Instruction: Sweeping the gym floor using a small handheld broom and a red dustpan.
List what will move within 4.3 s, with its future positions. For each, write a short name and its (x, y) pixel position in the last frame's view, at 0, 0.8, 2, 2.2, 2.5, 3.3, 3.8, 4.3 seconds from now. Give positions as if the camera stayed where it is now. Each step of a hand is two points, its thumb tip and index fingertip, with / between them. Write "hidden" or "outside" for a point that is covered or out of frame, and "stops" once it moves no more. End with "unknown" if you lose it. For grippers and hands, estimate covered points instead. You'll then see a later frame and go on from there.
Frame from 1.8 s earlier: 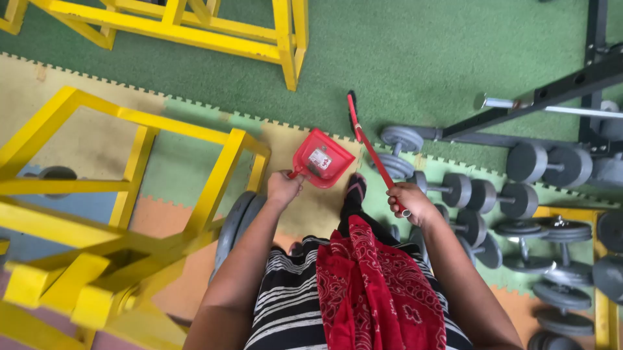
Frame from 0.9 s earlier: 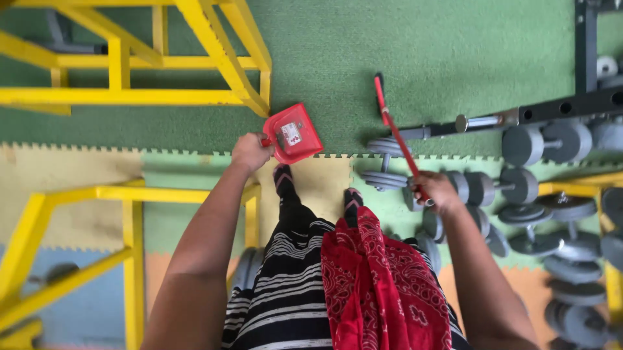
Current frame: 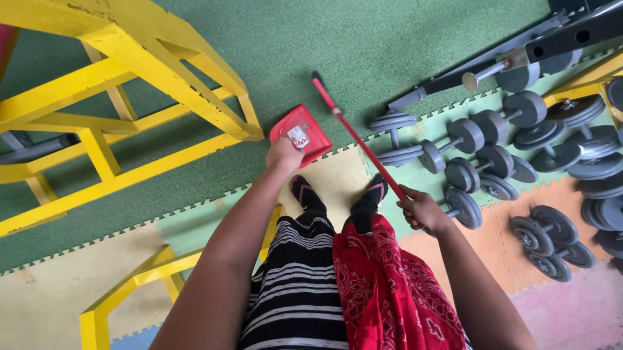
red dustpan: (301, 135) (297, 134) (340, 54) (342, 50) (341, 48) (309, 67) (310, 5) outside
small red broom with black bristles: (358, 139) (352, 145) (425, 50) (372, 80) (393, 52) (343, 78) outside outside
left hand: (301, 149)/(294, 147) (304, 151)/(294, 149) (334, 66)/(324, 62) (338, 59)/(327, 59) (340, 59)/(331, 60) (297, 78)/(291, 81) (289, 21)/(279, 17) outside
right hand: (400, 204)/(398, 188) (361, 200)/(359, 193) (432, 103)/(429, 102) (386, 137)/(389, 134) (453, 102)/(439, 96) (379, 129)/(371, 122) (463, 25)/(462, 33) outside

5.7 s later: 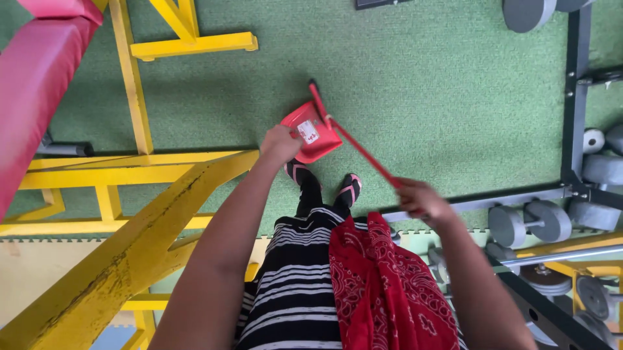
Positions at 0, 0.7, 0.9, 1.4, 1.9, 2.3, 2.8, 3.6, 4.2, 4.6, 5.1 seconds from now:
red dustpan: (311, 132) (276, 106) (272, 106) (272, 104) (281, 92) (284, 88) (286, 89) (280, 107) (279, 119) (275, 126) (255, 140)
small red broom with black bristles: (354, 143) (330, 127) (312, 137) (328, 86) outside (343, 66) outside (341, 54) (349, 47) (327, 118) (286, 109)
left hand: (300, 140)/(296, 134) (270, 127)/(263, 124) (262, 129)/(254, 121) (260, 136)/(254, 126) (276, 135)/(265, 134) (285, 115)/(278, 119) (291, 119)/(286, 121) (288, 132)/(284, 135) (284, 132)/(280, 135) (284, 141)/(279, 144) (268, 180)/(267, 178)
right hand: (401, 190)/(391, 180) (334, 176)/(332, 171) (334, 180)/(331, 171) (368, 131)/(365, 132) (390, 7)/(383, 6) (399, 85)/(389, 80) (396, 29)/(390, 32) (382, 88)/(375, 85) (405, 80)/(394, 76) (377, 142)/(364, 135) (357, 125)/(338, 109)

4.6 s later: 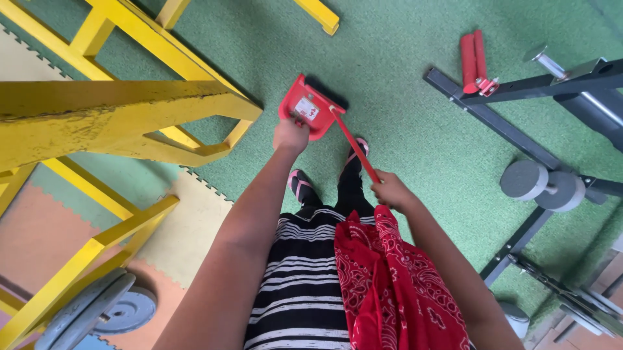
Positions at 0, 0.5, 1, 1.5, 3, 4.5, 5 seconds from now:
red dustpan: (308, 108) (284, 104) (273, 69) (267, 56) (274, 93) (325, 109) (320, 115)
small red broom with black bristles: (350, 138) (331, 104) (286, 8) outside (325, 45) (386, 121) (390, 114)
left hand: (305, 125)/(298, 124) (268, 144)/(267, 141) (275, 117)/(270, 118) (280, 99)/(275, 103) (289, 118)/(292, 124) (318, 133)/(316, 140) (312, 141)/(312, 145)
right hand: (372, 187)/(366, 174) (372, 163)/(368, 139) (351, 37)/(337, 22) (314, 14)/(307, 16) (372, 81)/(370, 76) (451, 162)/(439, 148) (397, 160)/(394, 157)

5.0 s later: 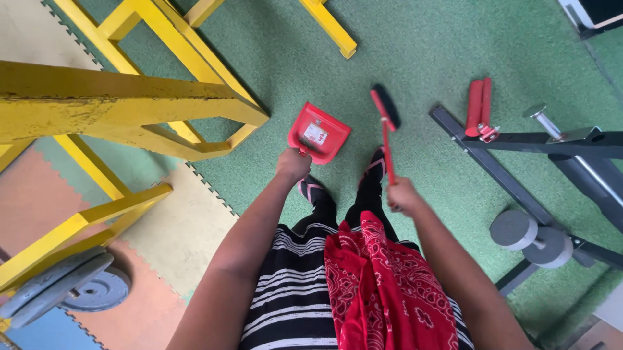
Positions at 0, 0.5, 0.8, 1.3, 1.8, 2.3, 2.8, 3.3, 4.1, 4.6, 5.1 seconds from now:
red dustpan: (317, 134) (317, 131) (333, 102) (363, 72) (359, 73) (339, 85) (375, 124) (446, 200) (478, 221) (482, 181) (487, 166)
small red broom with black bristles: (386, 144) (399, 142) (481, 94) (395, 113) (472, 87) (358, 132) (409, 183) (491, 305) (466, 272) (504, 262) (465, 208)
left hand: (305, 158)/(305, 161) (303, 148)/(302, 150) (316, 126)/(314, 123) (346, 89)/(341, 95) (338, 84)/(329, 88) (316, 96)/(309, 100) (343, 123)/(345, 121) (417, 189)/(416, 181) (458, 208)/(455, 199) (463, 164)/(462, 156) (469, 151)/(463, 151)
right hand: (386, 190)/(384, 186) (446, 198)/(442, 183) (493, 137)/(493, 136) (410, 163)/(409, 158) (499, 149)/(491, 136) (352, 185)/(352, 178) (400, 255)/(400, 241) (477, 330)/(473, 332) (452, 325)/(448, 309) (473, 274)/(470, 273) (429, 261)/(428, 249)

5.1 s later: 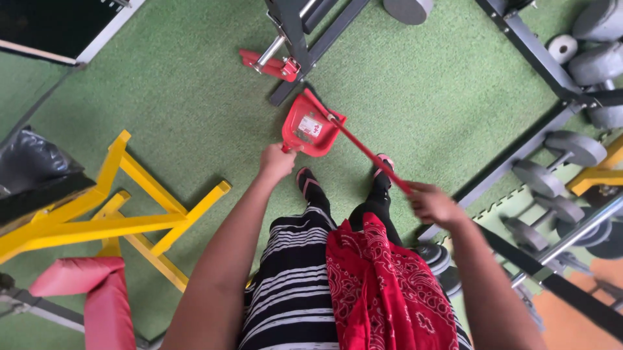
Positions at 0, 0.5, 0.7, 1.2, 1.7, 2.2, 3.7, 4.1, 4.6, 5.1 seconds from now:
red dustpan: (311, 125) (302, 131) (302, 132) (360, 138) (450, 157) (447, 160) (419, 161) (424, 161) (500, 130) (526, 104)
small red broom with black bristles: (357, 143) (399, 140) (338, 161) (411, 168) (545, 198) (449, 191) (410, 207) (449, 211) (558, 164) (587, 131)
left hand: (295, 149)/(297, 151) (285, 150)/(280, 151) (286, 157)/(284, 158) (324, 158)/(329, 146) (419, 166)/(416, 157) (426, 167)/(418, 161) (404, 170)/(396, 162) (394, 155)/(396, 151) (450, 133)/(446, 123) (489, 123)/(483, 117)
right hand: (410, 198)/(401, 184) (393, 179)/(391, 176) (348, 211)/(351, 204) (439, 240)/(434, 222) (534, 234)/(528, 231) (442, 251)/(441, 239) (379, 242)/(382, 236) (424, 269)/(427, 253) (540, 213)/(532, 204) (559, 169)/(551, 170)

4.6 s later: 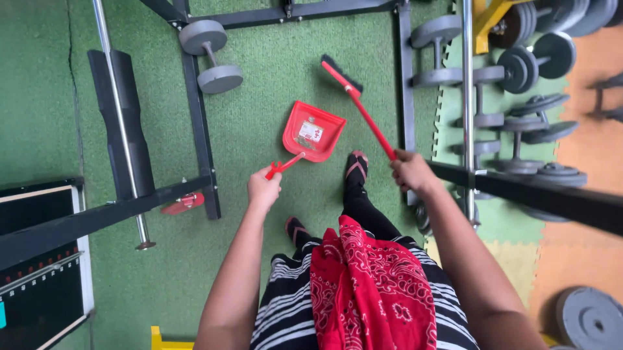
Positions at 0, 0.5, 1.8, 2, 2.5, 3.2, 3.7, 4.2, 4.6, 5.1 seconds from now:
red dustpan: (312, 132) (309, 100) (251, 114) (241, 114) (214, 117) (215, 91) (214, 70) (235, 68) (233, 65) (236, 82)
small red broom with black bristles: (368, 118) (377, 62) (294, 124) (312, 83) (267, 122) (258, 30) (262, 47) (271, 46) (285, 11) (289, 57)
left hand: (279, 173)/(275, 165) (296, 140)/(292, 137) (233, 146)/(234, 144) (211, 149)/(210, 145) (207, 145)/(209, 143) (205, 133)/(205, 132) (214, 104)/(217, 104) (237, 102)/(236, 103) (234, 95)/(234, 97) (233, 116)/(233, 119)
right hand: (391, 163)/(388, 156) (389, 106)/(388, 109) (332, 164)/(329, 161) (363, 123)/(357, 117) (286, 169)/(288, 160) (293, 59)/(295, 61) (309, 50)/(307, 51) (312, 74)/(313, 71) (336, 19)/(332, 23) (350, 57)/(345, 56)

